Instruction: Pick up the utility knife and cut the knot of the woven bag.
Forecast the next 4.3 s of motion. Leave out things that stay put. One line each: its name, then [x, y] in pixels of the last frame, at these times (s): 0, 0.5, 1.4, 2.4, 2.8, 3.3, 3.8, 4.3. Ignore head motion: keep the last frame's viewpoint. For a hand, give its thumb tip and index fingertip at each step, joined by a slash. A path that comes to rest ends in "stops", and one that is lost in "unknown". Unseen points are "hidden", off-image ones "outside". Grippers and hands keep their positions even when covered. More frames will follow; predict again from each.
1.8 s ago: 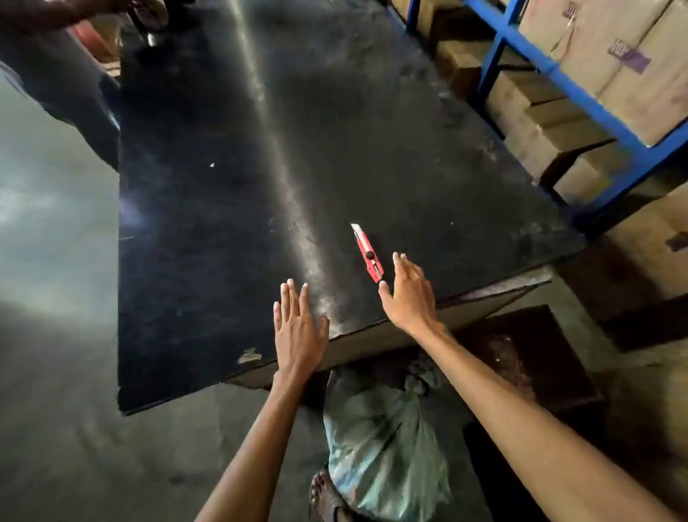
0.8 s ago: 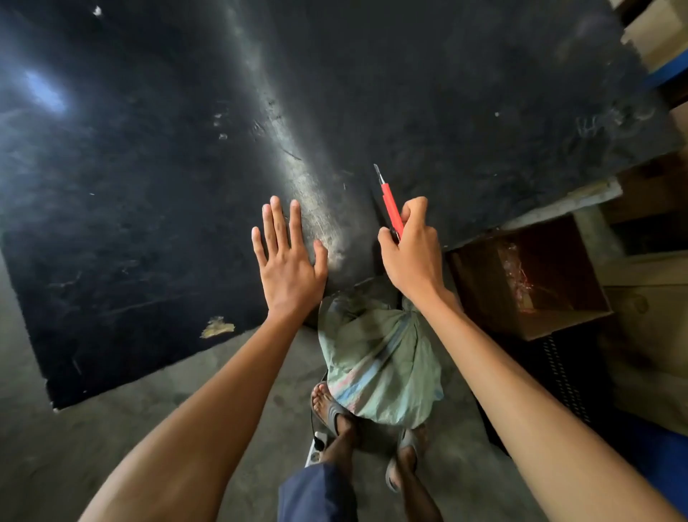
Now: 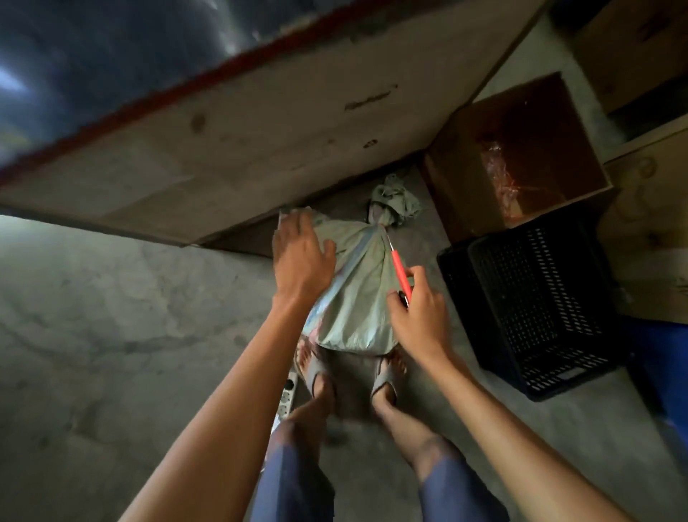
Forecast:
red utility knife: [402, 277] [405, 247] [383, 244] [375, 285] [372, 292] [368, 296] [368, 293] [368, 290]
green woven bag: [353, 288] [359, 291] [355, 292] [351, 298] [348, 302] [348, 308] [351, 308] [351, 302]
left hand: [328, 242]/[305, 212] [381, 228]/[368, 223] [367, 251]/[365, 240] [351, 249]/[349, 234] [343, 247]/[344, 245] [342, 250]/[346, 257] [343, 250]/[346, 259] [342, 248]/[342, 251]
right hand: [393, 289]/[404, 278] [400, 250]/[405, 245] [380, 244]/[378, 241] [374, 281]/[370, 272] [368, 287]/[366, 277] [373, 290]/[367, 291] [372, 289]/[367, 289] [370, 288]/[366, 285]

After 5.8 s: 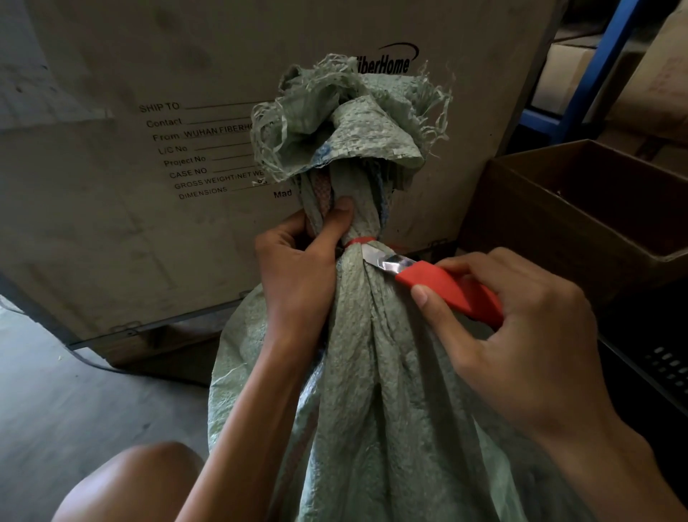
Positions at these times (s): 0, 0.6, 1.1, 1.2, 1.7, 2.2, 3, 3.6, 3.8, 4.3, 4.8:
left hand: [345, 206]/[355, 220] [352, 202]/[362, 216] [353, 202]/[366, 214] [354, 203]/[365, 213] [357, 202]/[368, 214] [354, 198]/[362, 220] [349, 205]/[338, 241] [350, 203]/[360, 228] [349, 205]/[356, 236] [347, 212]/[351, 239] [351, 214]/[354, 246]
right hand: [417, 288]/[429, 272] [421, 287]/[431, 284] [425, 287]/[434, 289] [423, 289]/[434, 289] [428, 288]/[437, 290] [422, 287]/[440, 278] [417, 299]/[441, 277] [410, 290]/[435, 275] [412, 293]/[438, 275] [408, 294]/[432, 279] [414, 296]/[437, 284]

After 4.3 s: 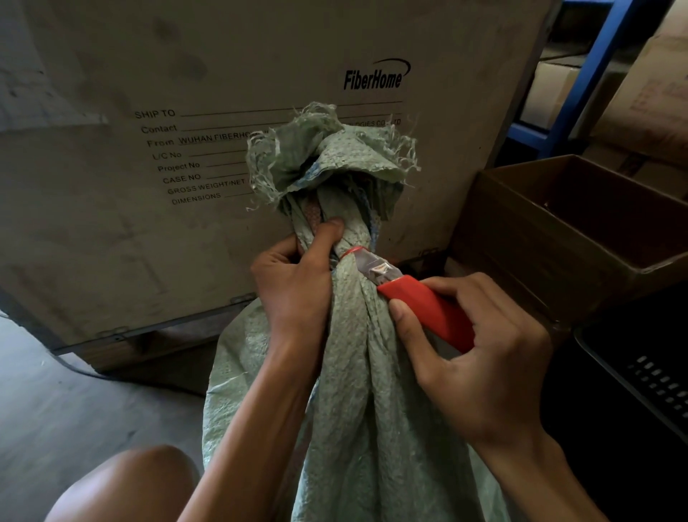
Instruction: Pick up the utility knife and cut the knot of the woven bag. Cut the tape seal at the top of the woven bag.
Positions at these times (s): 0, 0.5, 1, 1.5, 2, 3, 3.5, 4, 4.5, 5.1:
red utility knife: [421, 302] [426, 304] [427, 304] [540, 212] [475, 269] [452, 311] [457, 299] [472, 289] [513, 288] [478, 323]
green woven bag: [357, 396] [360, 399] [361, 398] [395, 420] [390, 414] [382, 405] [381, 402] [398, 408] [391, 409] [388, 423]
left hand: [338, 221]/[342, 247] [341, 223]/[344, 254] [345, 221]/[348, 252] [403, 267]/[396, 306] [387, 240]/[396, 260] [359, 234]/[374, 246] [362, 238]/[377, 252] [386, 259]/[411, 267] [392, 280]/[380, 237] [329, 261]/[347, 267]
right hand: [396, 302]/[420, 288] [401, 304]/[424, 292] [402, 302]/[425, 291] [524, 194]/[528, 201] [469, 263]/[460, 278] [441, 303]/[432, 306] [460, 288]/[445, 331] [443, 284]/[443, 287] [496, 260]/[487, 289] [493, 236]/[414, 248]

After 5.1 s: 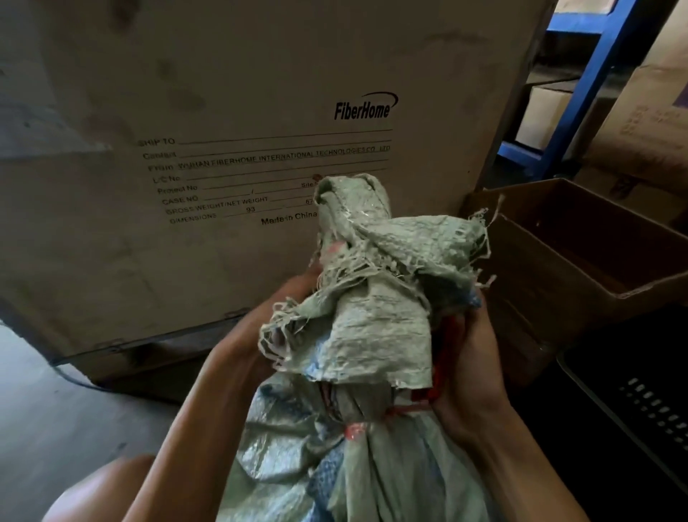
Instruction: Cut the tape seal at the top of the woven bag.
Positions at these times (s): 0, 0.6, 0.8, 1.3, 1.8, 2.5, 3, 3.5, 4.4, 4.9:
red utility knife: [446, 347] [369, 335] [372, 322] [431, 333] [416, 285] [406, 288] [404, 289] [402, 288] [377, 331] [468, 293]
green woven bag: [360, 441] [331, 467] [330, 462] [331, 441] [352, 441] [347, 441] [340, 445] [339, 445] [331, 449] [372, 472]
left hand: [312, 283]/[330, 288] [321, 270]/[329, 322] [317, 303]/[317, 305] [298, 296]/[293, 280] [335, 283]/[336, 275] [332, 247]/[344, 261] [336, 245]/[342, 256] [338, 245]/[343, 260] [294, 251]/[310, 268] [362, 257]/[378, 290]
right hand: [459, 265]/[390, 272] [330, 339]/[354, 348] [342, 326]/[349, 329] [412, 336]/[411, 342] [406, 275]/[386, 302] [399, 290]/[389, 314] [397, 291]/[389, 319] [394, 290]/[385, 314] [375, 332]/[373, 352] [419, 288]/[413, 285]

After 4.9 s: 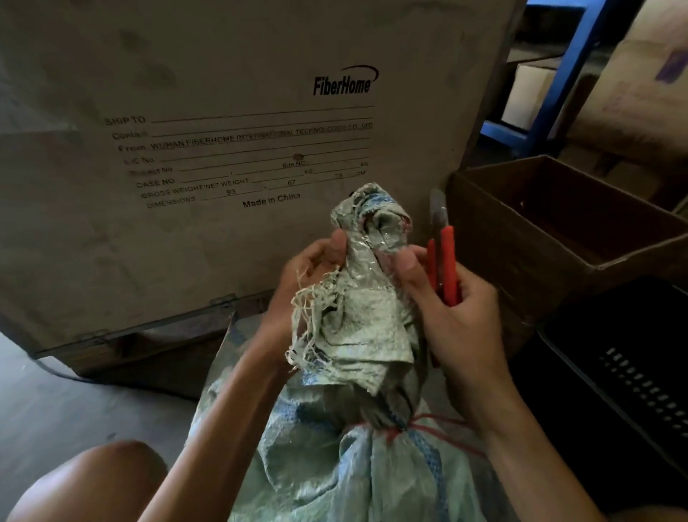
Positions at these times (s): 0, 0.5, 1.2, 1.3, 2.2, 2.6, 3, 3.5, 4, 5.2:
red utility knife: [447, 264] [452, 256] [446, 260] [447, 255] [406, 261] [390, 260] [353, 276] [352, 279] [329, 320] [478, 277]
green woven bag: [355, 441] [353, 444] [342, 441] [341, 440] [337, 434] [321, 425] [312, 425] [312, 431] [295, 432] [372, 439]
left hand: [342, 233]/[360, 266] [356, 275]/[362, 269] [323, 255]/[339, 269] [333, 260]/[332, 253] [298, 207]/[344, 243] [294, 208]/[317, 245] [289, 208]/[315, 241] [294, 210]/[317, 239] [256, 214]/[266, 270] [354, 296]/[367, 315]
right hand: [398, 260]/[394, 259] [406, 263]/[397, 276] [408, 252]/[397, 262] [412, 262]/[396, 255] [392, 255]/[364, 258] [388, 272]/[375, 231] [352, 290]/[352, 227] [352, 291]/[352, 225] [336, 326]/[325, 257] [432, 289]/[450, 331]

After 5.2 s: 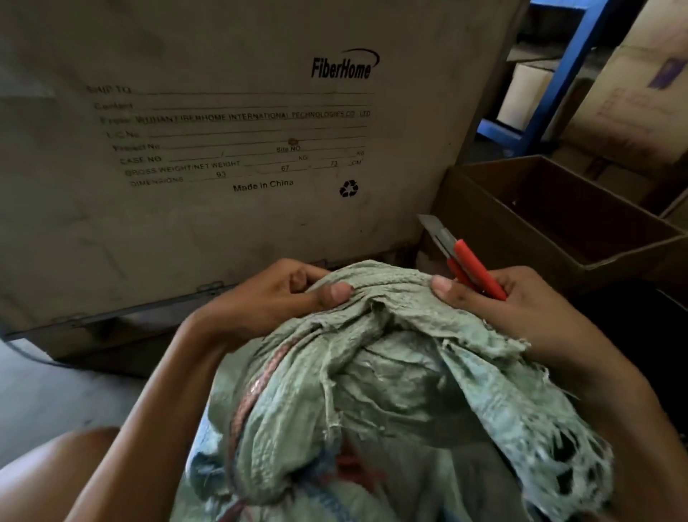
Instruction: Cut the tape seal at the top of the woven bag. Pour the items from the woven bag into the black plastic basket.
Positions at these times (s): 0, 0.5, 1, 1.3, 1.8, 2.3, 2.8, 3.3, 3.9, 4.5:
red utility knife: [475, 269] [460, 368] [505, 256] [452, 276] [440, 363] [440, 414] [439, 422] [438, 436] [438, 436] hidden
green woven bag: [360, 430] [340, 453] [328, 466] [319, 466] [318, 477] [310, 473] [310, 473] [322, 429] [332, 456] [337, 440]
left hand: [347, 285]/[359, 305] [329, 241]/[356, 273] [343, 380]/[326, 352] [318, 350]/[319, 347] [342, 357]/[317, 316] [334, 365]/[307, 331] [340, 341]/[316, 330] [281, 249]/[297, 263] [362, 294]/[348, 330] [302, 278]/[322, 320]
right hand: [428, 280]/[443, 324] [390, 282]/[412, 268] [455, 267]/[463, 248] [396, 292]/[430, 258] [437, 373]/[443, 357] [445, 428]/[448, 418] [415, 361]/[414, 370] [397, 268]/[389, 299] [376, 292]/[389, 279] [420, 283]/[411, 273]

